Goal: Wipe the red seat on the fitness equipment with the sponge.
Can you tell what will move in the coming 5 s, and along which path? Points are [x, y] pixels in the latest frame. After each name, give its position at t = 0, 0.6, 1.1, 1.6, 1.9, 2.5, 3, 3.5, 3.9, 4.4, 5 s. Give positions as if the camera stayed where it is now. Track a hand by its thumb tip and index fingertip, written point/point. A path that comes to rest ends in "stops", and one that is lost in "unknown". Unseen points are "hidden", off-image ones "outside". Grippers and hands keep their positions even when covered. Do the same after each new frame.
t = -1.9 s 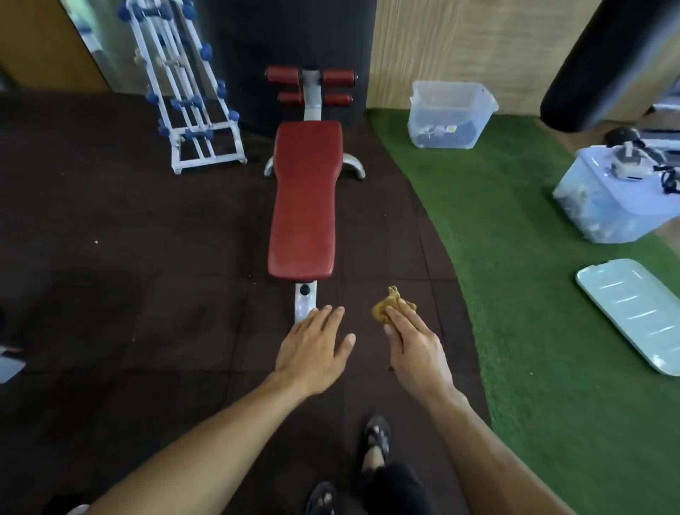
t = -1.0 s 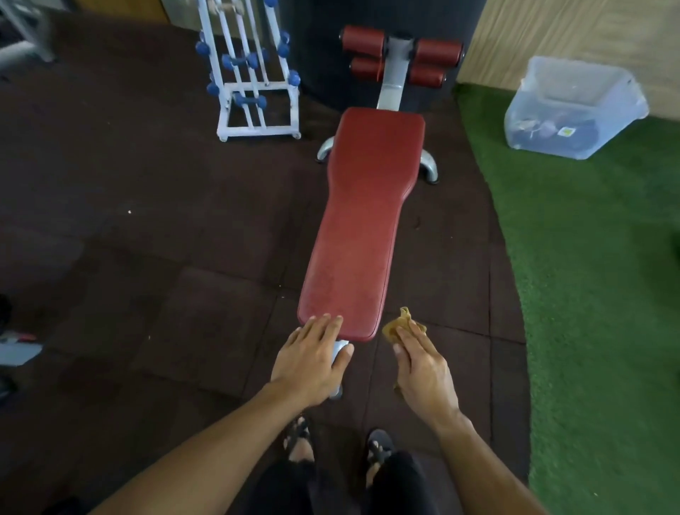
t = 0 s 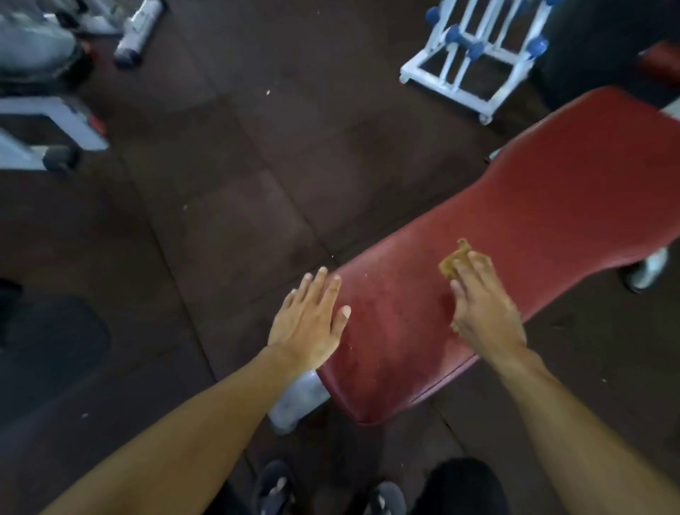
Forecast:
yellow-brown sponge cloth: [458, 263] [359, 255] [437, 226] [438, 303] [461, 261] [431, 274] [396, 330] [352, 314] [383, 339] [344, 351] [413, 357]
left hand: [346, 304]/[335, 271] [341, 312]/[331, 277] [344, 307]/[332, 274] [340, 307]/[331, 275] [342, 306]/[334, 275] [342, 305]/[333, 275] [378, 304]/[361, 272] [352, 291]/[345, 266] [402, 342]/[407, 307] [368, 373]/[369, 333] [376, 292]/[366, 260]
right hand: [460, 275]/[463, 259] [365, 268]/[361, 250] [439, 240]/[441, 221] [448, 313]/[441, 285] [455, 276]/[453, 257] [431, 290]/[431, 266] [428, 290]/[430, 262] [431, 288]/[433, 260] [430, 289]/[432, 261] [431, 288]/[441, 260] [411, 318]/[416, 290]

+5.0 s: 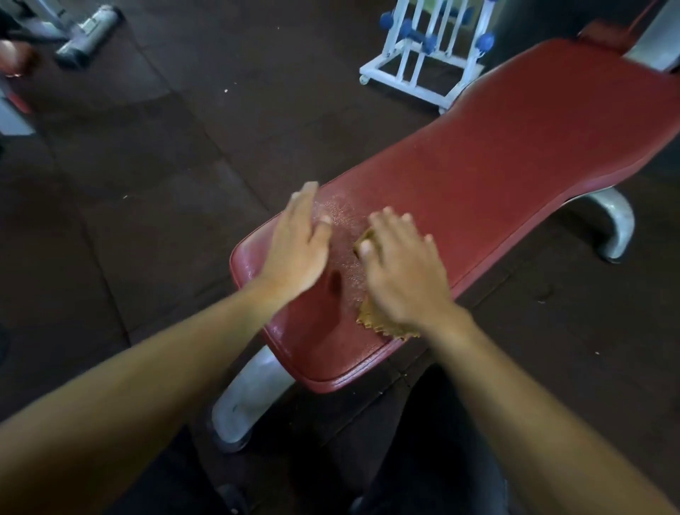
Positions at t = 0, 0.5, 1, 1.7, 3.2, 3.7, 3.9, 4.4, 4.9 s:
yellow-brown sponge cloth: [376, 297] [461, 197] [400, 191] [377, 147] [453, 152] [466, 160] [514, 141] [516, 81] [515, 93]
left hand: [324, 218]/[311, 185] [373, 199]/[368, 170] [369, 198]/[367, 169] [372, 197]/[365, 168] [374, 199]/[365, 171] [456, 165]/[450, 135] [465, 150]/[452, 124] [469, 144]/[456, 117] [469, 144]/[443, 118]
right hand: [368, 243]/[374, 217] [454, 220]/[445, 194] [394, 226]/[385, 196] [377, 168]/[365, 164] [447, 180]/[439, 157] [468, 187]/[459, 150] [515, 165]/[511, 134] [510, 96]/[506, 82] [520, 110]/[512, 90]

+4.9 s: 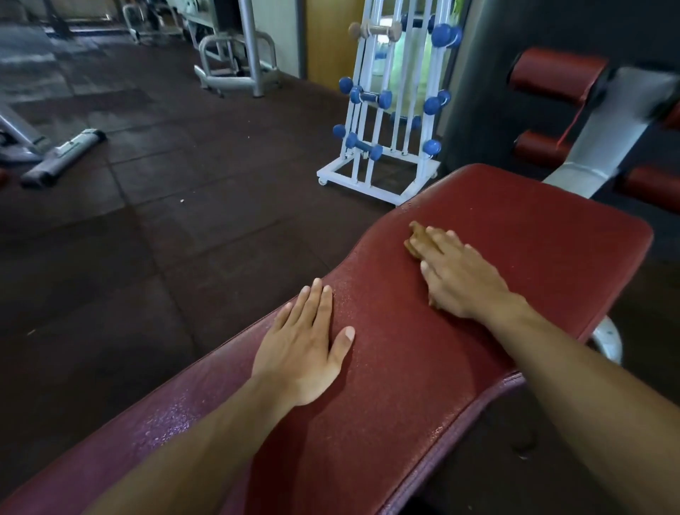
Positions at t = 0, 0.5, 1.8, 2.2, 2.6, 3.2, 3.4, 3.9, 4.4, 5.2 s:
yellow-brown sponge cloth: [419, 240] [343, 269] [478, 215] [393, 221] [420, 223] [490, 238] [483, 228] [434, 202] [488, 174] [482, 189]
left hand: [348, 324]/[324, 281] [348, 326]/[321, 280] [434, 304]/[406, 258] [435, 305]/[405, 259] [434, 305]/[406, 260] [445, 269]/[413, 236] [445, 265]/[408, 232] [442, 236]/[419, 209] [449, 232]/[428, 204] [446, 233]/[426, 206]
right hand: [425, 262]/[417, 235] [346, 302]/[333, 281] [473, 233]/[467, 214] [391, 237]/[376, 223] [423, 240]/[412, 221] [500, 258]/[485, 237] [491, 254]/[477, 232] [442, 217]/[423, 199] [495, 171]/[482, 163] [480, 178]/[473, 164]

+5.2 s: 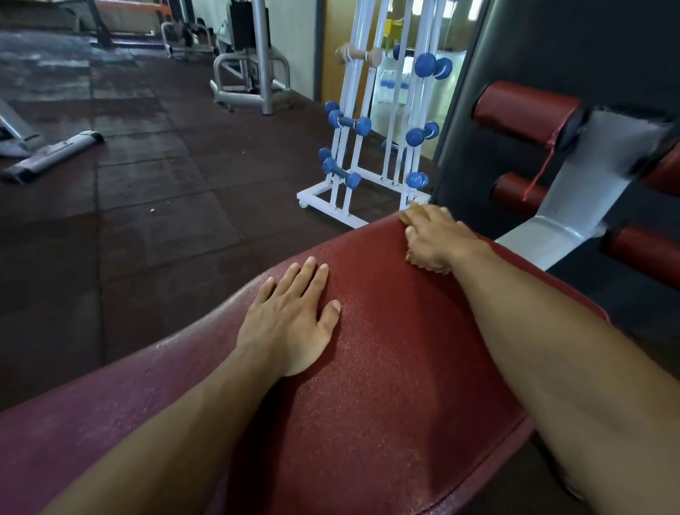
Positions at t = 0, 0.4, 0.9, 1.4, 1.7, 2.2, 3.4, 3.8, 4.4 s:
yellow-brown sponge cloth: [416, 239] [440, 255] [493, 255] [471, 312] [489, 286] [414, 257] [332, 313] [330, 311] [296, 361]
left hand: [334, 295]/[323, 256] [335, 295]/[323, 256] [335, 296]/[322, 257] [336, 296]/[324, 258] [333, 298]/[321, 260] [335, 295]/[324, 258] [290, 348]/[278, 299] [289, 347]/[277, 299] [207, 446]/[206, 379]
right hand: [410, 225]/[410, 207] [426, 274]/[429, 248] [488, 270]/[489, 242] [456, 338]/[457, 302] [489, 305]/[483, 266] [398, 282]/[395, 260] [325, 323]/[326, 287] [326, 321]/[323, 291] [305, 368]/[291, 345]

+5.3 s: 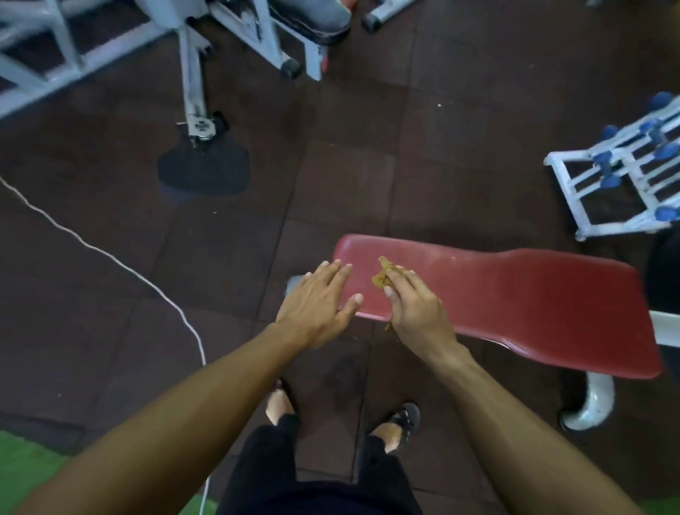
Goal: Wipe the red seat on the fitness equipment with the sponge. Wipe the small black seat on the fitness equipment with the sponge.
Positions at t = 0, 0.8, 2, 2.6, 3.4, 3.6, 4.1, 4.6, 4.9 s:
yellow-brown sponge cloth: [384, 277] [178, 121] outside outside outside outside outside outside outside
left hand: [359, 293]/[347, 259] [142, 126]/[131, 103] outside outside outside outside outside outside outside
right hand: [390, 290]/[386, 266] [184, 127]/[183, 117] outside outside outside outside outside outside outside

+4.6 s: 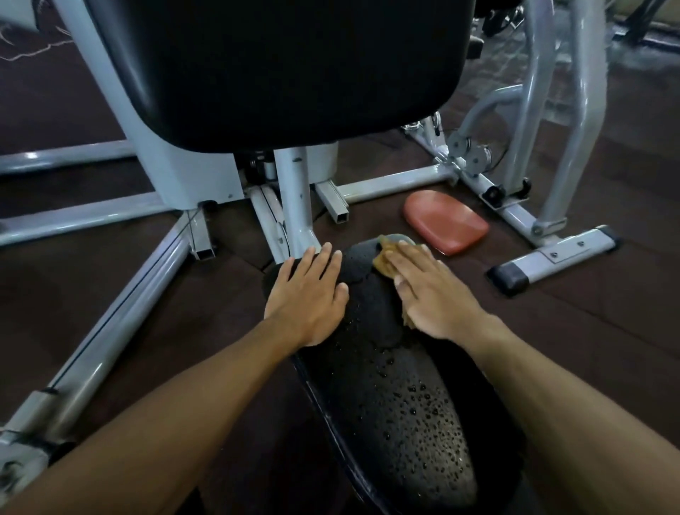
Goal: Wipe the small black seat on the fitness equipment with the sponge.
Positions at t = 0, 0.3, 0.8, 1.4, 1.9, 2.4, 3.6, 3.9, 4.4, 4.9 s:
yellow-brown sponge cloth: [390, 262] [348, 247] [384, 236] [409, 262] [396, 348] [383, 333] [447, 321] [418, 413] [363, 331] [387, 345]
left hand: [344, 278]/[338, 245] [340, 278]/[332, 242] [340, 277]/[330, 243] [338, 278]/[329, 245] [337, 280]/[329, 246] [338, 280]/[329, 247] [339, 280]/[329, 249] [337, 279]/[327, 247] [331, 271]/[329, 248] [407, 342]/[379, 288]
right hand: [399, 275]/[391, 249] [355, 247]/[349, 244] [387, 243]/[383, 231] [419, 280]/[414, 254] [416, 389]/[389, 349] [395, 371]/[372, 336] [454, 350]/[443, 320] [440, 465]/[410, 413] [354, 336]/[341, 301] [410, 298]/[402, 270]

